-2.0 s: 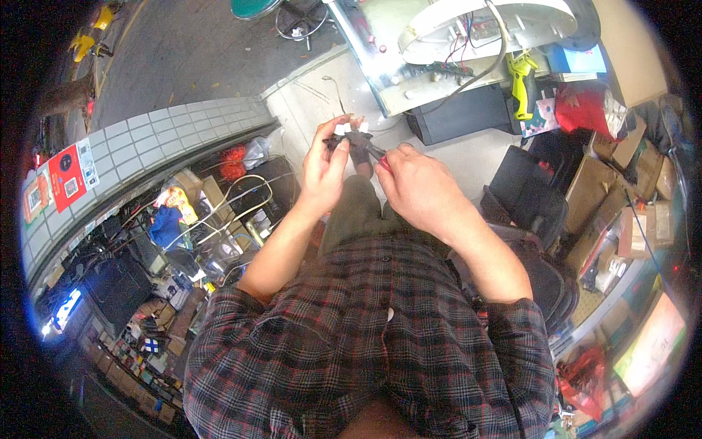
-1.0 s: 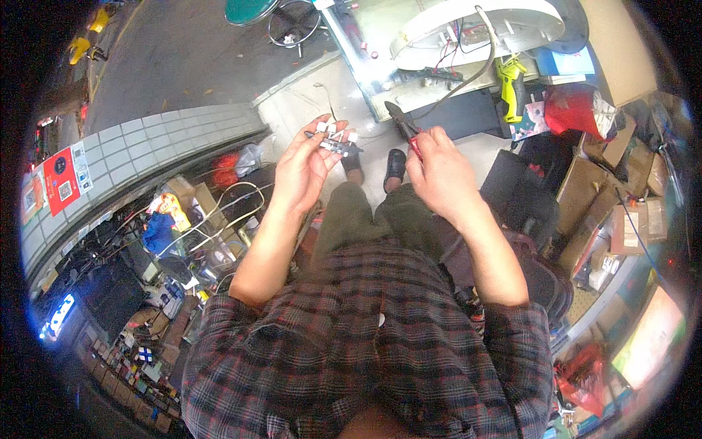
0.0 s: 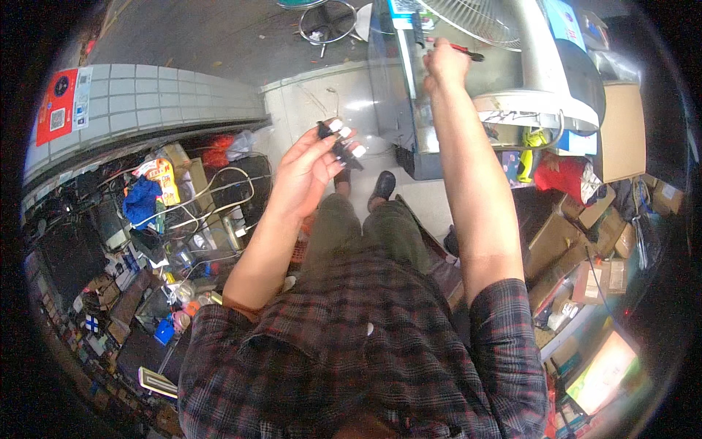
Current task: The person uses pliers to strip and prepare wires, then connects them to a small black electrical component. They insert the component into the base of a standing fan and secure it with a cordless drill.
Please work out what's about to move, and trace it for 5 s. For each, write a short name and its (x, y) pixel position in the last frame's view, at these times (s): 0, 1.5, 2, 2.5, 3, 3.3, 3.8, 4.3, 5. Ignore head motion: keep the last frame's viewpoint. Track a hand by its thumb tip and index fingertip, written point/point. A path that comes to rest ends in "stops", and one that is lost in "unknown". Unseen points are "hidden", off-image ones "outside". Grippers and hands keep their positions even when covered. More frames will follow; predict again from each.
black switch with white buttons: (341, 145) (355, 144) (360, 154) (355, 172) (377, 144) (359, 141) (367, 124) (364, 102) (408, 37)
left hand: (329, 138)/(339, 122) (339, 133)/(350, 118) (350, 144)/(361, 132) (342, 166)/(351, 153) (380, 127)/(389, 122) (366, 113)/(369, 116) (365, 106)/(374, 115) (377, 66)/(377, 70) (413, 42)/(403, 31)
right hand: (439, 41)/(440, 43) (379, 118)/(365, 135) (382, 138)/(373, 148) (371, 164)/(362, 165) (437, 230)/(434, 222) (479, 220)/(476, 210) (506, 220)/(505, 210) (570, 195)/(562, 190) outside

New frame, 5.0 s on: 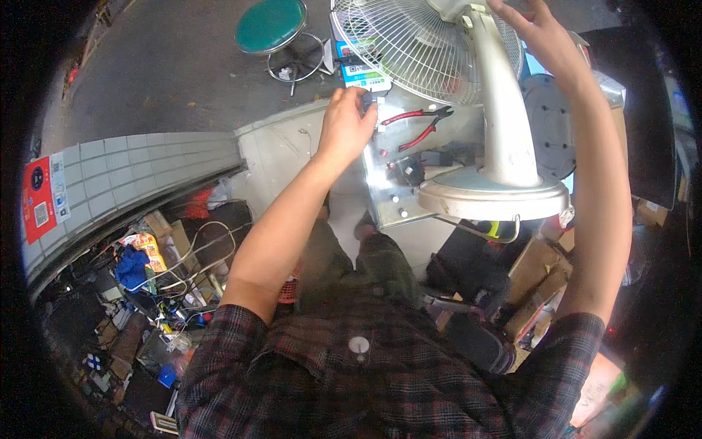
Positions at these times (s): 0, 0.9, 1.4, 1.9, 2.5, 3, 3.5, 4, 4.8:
white table fan: (502, 99) (507, 105) (513, 108) (524, 108) (535, 125) (531, 121) (523, 112) (522, 121) (502, 130)
small white button cap: hidden hidden hidden hidden hidden hidden (350, 144) (325, 178) (344, 208)
left hand: (373, 106)/(362, 93) (370, 93)/(363, 85) (380, 90)/(375, 79) (412, 93)/(411, 78) (471, 68)/(474, 46) (451, 81)/(455, 65) (349, 149)/(347, 137) (325, 185)/(326, 172) (345, 214)/(351, 205)
right hand: (499, 4)/(532, 5) outside outside outside outside outside outside outside (555, 53)/(576, 39)

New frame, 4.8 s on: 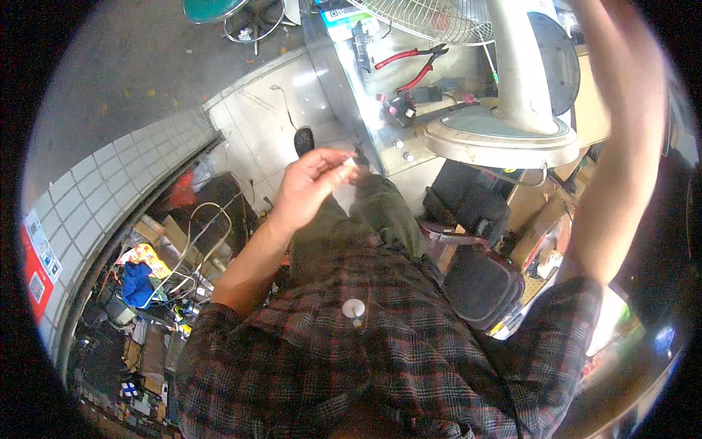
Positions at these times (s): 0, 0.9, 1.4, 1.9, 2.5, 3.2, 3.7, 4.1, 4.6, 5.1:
black switch with pink buttons: (338, 3) (338, 3) (321, 6) (293, 79) (424, 206) (488, 201) (496, 188) (495, 186) (487, 194) (487, 221)
small white button cap: (349, 164) (390, 242) (402, 239) hidden hidden hidden hidden hidden hidden (497, 213)
left hand: (351, 170)/(356, 160) (309, 8)/(300, 25) (307, 5)/(298, 9) (267, 84)/(261, 69) (385, 199)/(389, 190) (459, 188)/(458, 179) (463, 175)/(459, 163) (462, 174)/(458, 162) (460, 183)/(455, 174) (463, 209)/(461, 203)
right hand: (604, 28)/(610, 11) (391, 246)/(389, 234) (404, 242)/(398, 236) (408, 235)/(397, 228) (439, 208)/(431, 203) (481, 190)/(470, 186) (482, 177)/(471, 172) (479, 176)/(469, 172) (485, 194)/(476, 184) (504, 214)/(497, 207)

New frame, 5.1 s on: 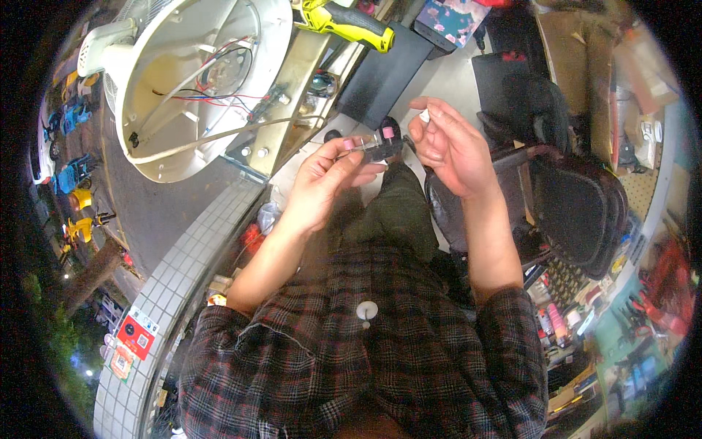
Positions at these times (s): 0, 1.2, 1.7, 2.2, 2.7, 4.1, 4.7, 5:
black switch with pink buttons: (378, 149) (386, 156) (383, 158) (381, 158) (361, 150) (370, 143) (371, 147) (376, 151)
small white button cap: (424, 115) (383, 128) (380, 134) (377, 137) (375, 144) hidden (378, 115) (376, 120)
right hand: (439, 107)/(416, 108) (390, 116)/(374, 123) (389, 123)/(376, 125) (383, 127)/(370, 129) (380, 149)/(372, 135) (377, 109)/(375, 109) (377, 98)/(370, 105) (372, 106)/(368, 112)

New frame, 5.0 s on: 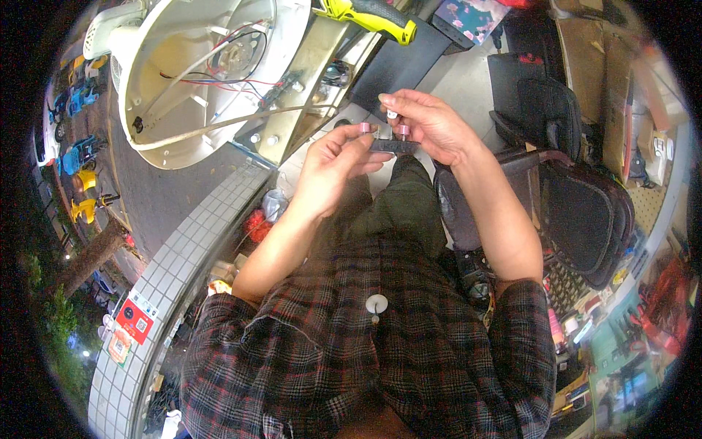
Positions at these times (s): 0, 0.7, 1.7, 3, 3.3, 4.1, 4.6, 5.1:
black switch with pink buttons: (389, 145) (384, 146) (380, 139) (382, 149) (380, 147) (378, 155) (376, 159) (360, 172)
small white button cap: (392, 113) (387, 129) (379, 118) (377, 135) (378, 134) (372, 141) (370, 146) (353, 162)
left hand: (362, 137)/(370, 130) (360, 135)/(369, 132) (349, 129)/(360, 125) (348, 144)/(358, 134) (348, 141)/(359, 132) (347, 152)/(353, 143) (347, 155)/(354, 145) (336, 170)/(343, 158)
right hand: (389, 99)/(384, 105) (378, 114)/(380, 125) (387, 147)/(377, 110) (386, 159)/(376, 128) (385, 159)/(377, 127) (384, 164)/(375, 132) (384, 171)/(378, 141) (371, 183)/(359, 154)

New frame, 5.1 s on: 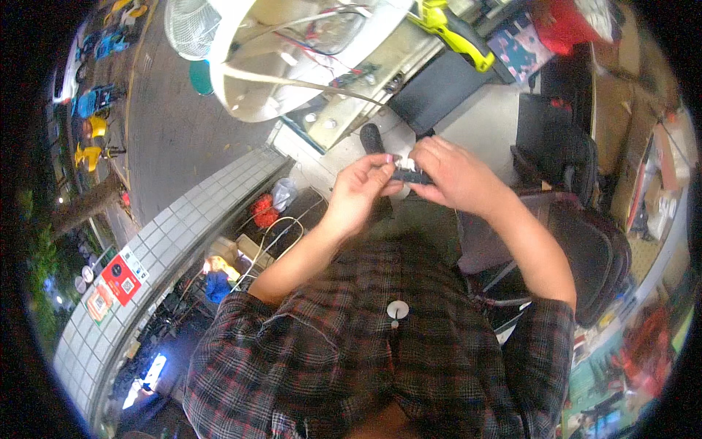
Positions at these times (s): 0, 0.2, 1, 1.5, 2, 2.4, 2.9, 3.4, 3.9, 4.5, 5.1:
black switch with pink buttons: (408, 175) (379, 182) (262, 168) (265, 151) (267, 143) (242, 128) (244, 153) (343, 166) (426, 168) (425, 181) (429, 177)
small white button cap: (406, 164) (374, 171) (257, 160) (262, 142) (265, 136) (237, 119) (239, 142) (348, 158) (433, 152) (434, 163) (440, 178)
small white button cap: hidden hidden hidden hidden hidden (249, 165) (260, 194) (375, 206) (451, 199) (471, 158) (457, 149)
left hand: (385, 167)/(391, 158) (358, 180)/(365, 169) (248, 178)/(254, 166) (252, 160)/(259, 149) (254, 153)/(261, 142) (230, 142)/(235, 132) (231, 170)/(234, 156) (324, 185)/(323, 161) (405, 177)/(403, 148) (400, 157)/(412, 136) (421, 186)/(423, 137)
right hand: (418, 186)/(413, 157) (389, 195)/(378, 161) (280, 144)/(279, 126) (299, 123)/(307, 81) (297, 124)/(303, 90) (262, 198)/(241, 170) (265, 205)/(258, 186) (376, 221)/(374, 194) (454, 211)/(459, 192) (484, 160)/(472, 144) (473, 149)/(461, 136)

